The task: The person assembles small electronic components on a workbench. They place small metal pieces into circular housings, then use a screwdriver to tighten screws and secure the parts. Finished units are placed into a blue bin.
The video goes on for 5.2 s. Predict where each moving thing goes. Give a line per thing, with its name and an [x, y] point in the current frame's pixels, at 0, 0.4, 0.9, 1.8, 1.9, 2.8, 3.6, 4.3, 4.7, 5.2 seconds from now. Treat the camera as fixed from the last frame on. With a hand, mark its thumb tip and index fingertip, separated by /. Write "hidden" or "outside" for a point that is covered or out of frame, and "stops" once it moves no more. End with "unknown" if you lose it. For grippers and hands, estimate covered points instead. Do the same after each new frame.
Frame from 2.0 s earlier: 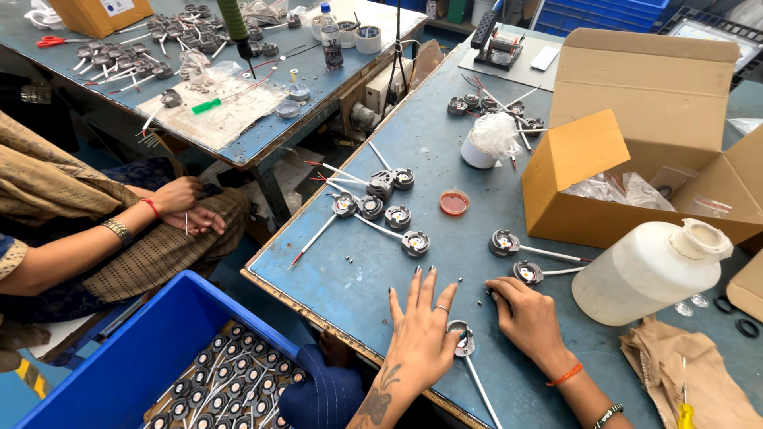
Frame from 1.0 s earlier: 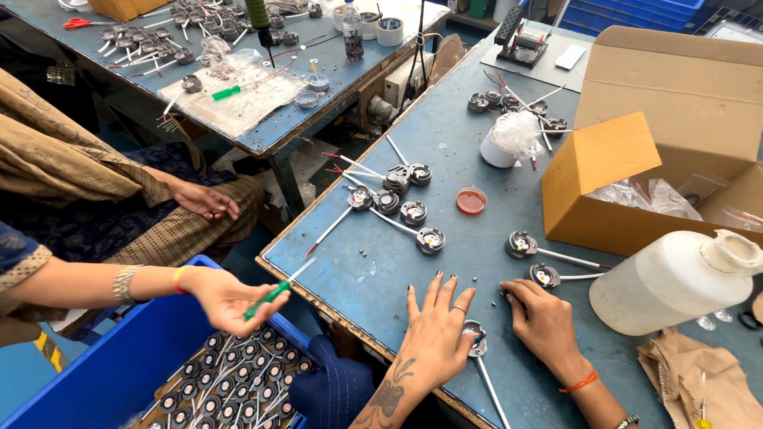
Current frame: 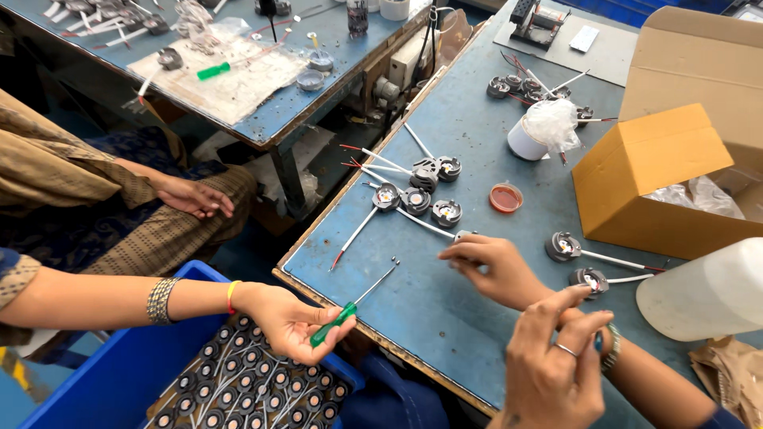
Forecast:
round grey housing with white cable: [524, 357] [524, 357] [524, 357] [524, 357] [524, 357] [524, 357] [524, 357] [507, 363] [514, 368] [537, 391]
yellow-handled screwdriver: outside outside outside outside outside outside outside outside outside [639, 416]
left hand: [392, 305]/[408, 317] [312, 306]/[323, 313] [249, 302]/[258, 304] [266, 302]/[278, 307] [284, 302]/[295, 310] [554, 309]/[567, 289] [514, 338]/[529, 320] [508, 384]/[523, 340] [522, 392]/[529, 351] [575, 409]/[588, 393]
right hand: [456, 267]/[444, 259] [409, 252]/[397, 248] [391, 254]/[383, 252] [389, 249]/[383, 246] [391, 246]/[385, 245] [550, 293]/[569, 292] [656, 405]/[647, 378] outside outside outside/[665, 423]

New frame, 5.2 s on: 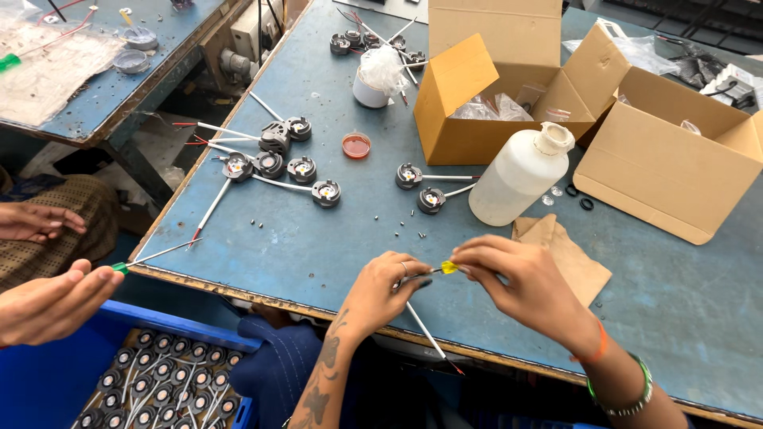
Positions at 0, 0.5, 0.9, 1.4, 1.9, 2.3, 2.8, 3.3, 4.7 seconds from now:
yellow-handled screwdriver: [451, 267] [426, 269] [417, 271] [411, 282] [414, 283] [413, 282] [433, 268] [422, 281] hidden
left hand: [420, 283]/[427, 269] [416, 285]/[421, 278] [407, 283]/[413, 275] [397, 294]/[406, 265] [404, 298]/[406, 266] [400, 299]/[405, 267] [417, 292]/[419, 269] [405, 295]/[407, 264] [412, 278]/[413, 276]
right hand: [464, 273]/[457, 262] [429, 275]/[427, 263] [422, 275]/[417, 265] [428, 283]/[431, 270] [437, 282]/[434, 274] [445, 277]/[447, 268] [434, 264]/[442, 258] [451, 281]/[447, 271] [439, 287]/[419, 270]

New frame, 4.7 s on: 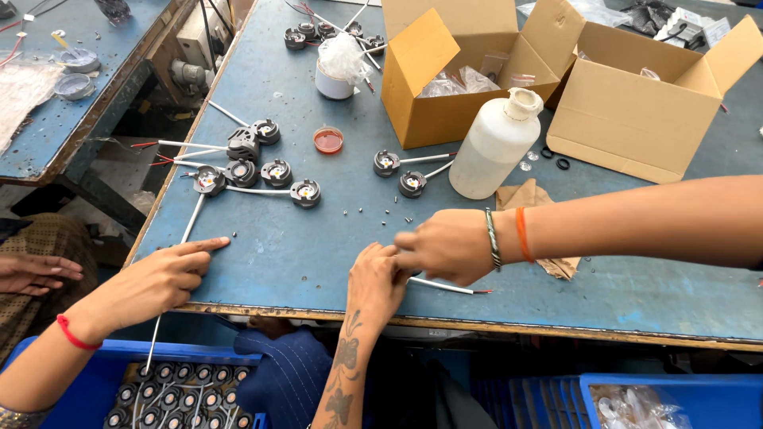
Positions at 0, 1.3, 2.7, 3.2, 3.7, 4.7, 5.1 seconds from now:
yellow-handled screwdriver: hidden [418, 267] [417, 262] [425, 260] [434, 254] [447, 246] [433, 260]
left hand: [406, 267]/[407, 265] [396, 287]/[398, 254] [390, 285]/[397, 252] [394, 287]/[398, 255] [401, 289]/[402, 257] stops
right hand: [434, 272]/[412, 258] [443, 254]/[417, 250] [438, 262]/[435, 256] [445, 260]/[430, 254] [440, 253]/[435, 244] [428, 245]/[443, 257] [451, 266]/[445, 262]

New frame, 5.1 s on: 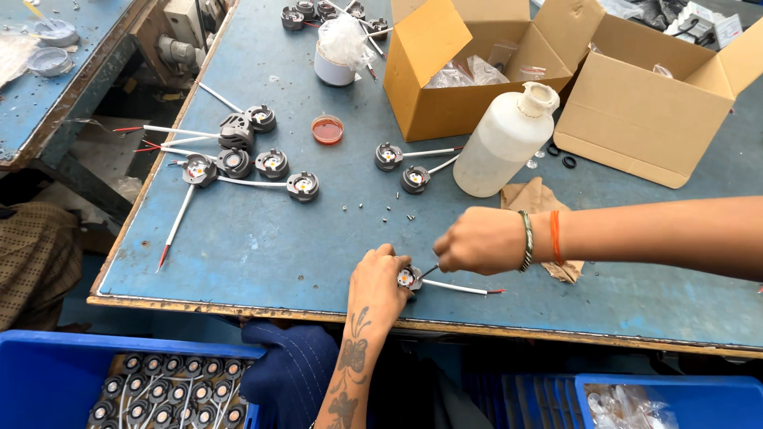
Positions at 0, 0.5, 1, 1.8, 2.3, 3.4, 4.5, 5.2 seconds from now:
round grey housing with white cable: [408, 278] [409, 279] [398, 269] [341, 265] [338, 264] [353, 258] [346, 261] [395, 265]
yellow-handled screwdriver: [439, 265] [440, 258] [456, 250] [535, 237] [573, 231] [573, 231] [558, 236] [440, 245]
tan cloth: [540, 214] [540, 214] [540, 214] [540, 214] [537, 238] [512, 262] [541, 299] [451, 317]
left hand: [404, 290]/[409, 260] [405, 290]/[410, 260] [406, 279]/[398, 252] [312, 239]/[343, 241] [310, 236]/[341, 240] [330, 230]/[354, 235] [332, 234]/[348, 240] [409, 236]/[413, 236]
right hand: [458, 272]/[452, 267] [442, 258]/[438, 258] [455, 266]/[449, 256] [556, 235]/[554, 216] [538, 234]/[535, 231] [556, 287]/[575, 262] [562, 215]/[552, 236] [466, 225]/[464, 215]

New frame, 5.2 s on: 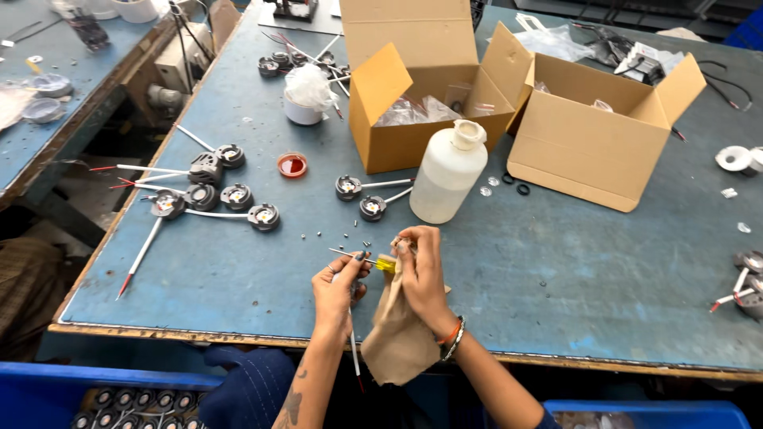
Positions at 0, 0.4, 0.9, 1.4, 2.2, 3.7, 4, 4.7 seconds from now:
round grey housing with white cable: [347, 285] [352, 285] [317, 280] [331, 284] [301, 233] [318, 251] [310, 254] [308, 295]
yellow-handled screwdriver: [380, 263] [368, 259] [340, 249] [356, 257] [373, 244] [369, 269] [375, 261] [344, 295]
tan cloth: [399, 334] [401, 345] [450, 301] [492, 235] stops
left hand: [360, 257]/[365, 258] [363, 257]/[368, 257] [312, 243]/[317, 242] [328, 247]/[335, 247] [288, 207]/[304, 216] [312, 223]/[327, 249] [296, 227]/[315, 247] [286, 273]/[305, 290]
right hand: [405, 244]/[403, 235] [378, 262]/[378, 270] [469, 228]/[463, 223] [375, 274]/[364, 240] [377, 254]/[362, 234] [364, 279]/[352, 280] [366, 276]/[363, 265] [364, 306]/[335, 295]

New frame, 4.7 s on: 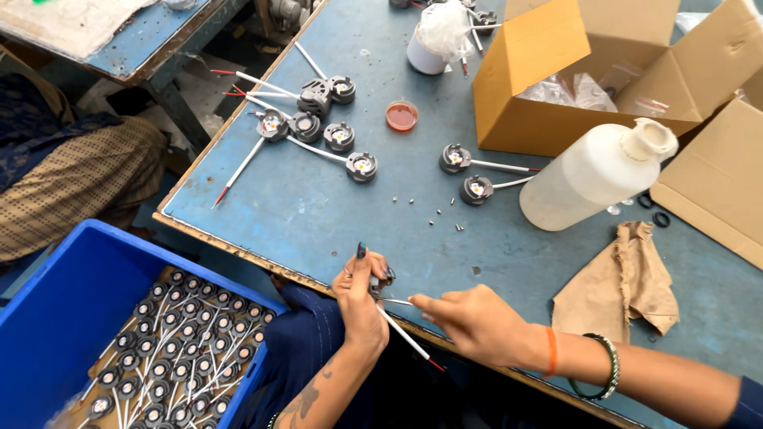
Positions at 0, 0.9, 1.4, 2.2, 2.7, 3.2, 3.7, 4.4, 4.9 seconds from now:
yellow-handled screwdriver: [420, 305] [417, 304] [444, 314] [441, 322] [436, 310] [448, 306] [428, 307] [456, 296] [428, 305]
right hand: [435, 319]/[407, 296] [452, 306]/[414, 295] [436, 313]/[429, 316] [462, 334]/[440, 319] [454, 324]/[432, 301] [452, 322]/[441, 304] [463, 323]/[431, 296] [449, 313]/[442, 294] [466, 325]/[432, 296]

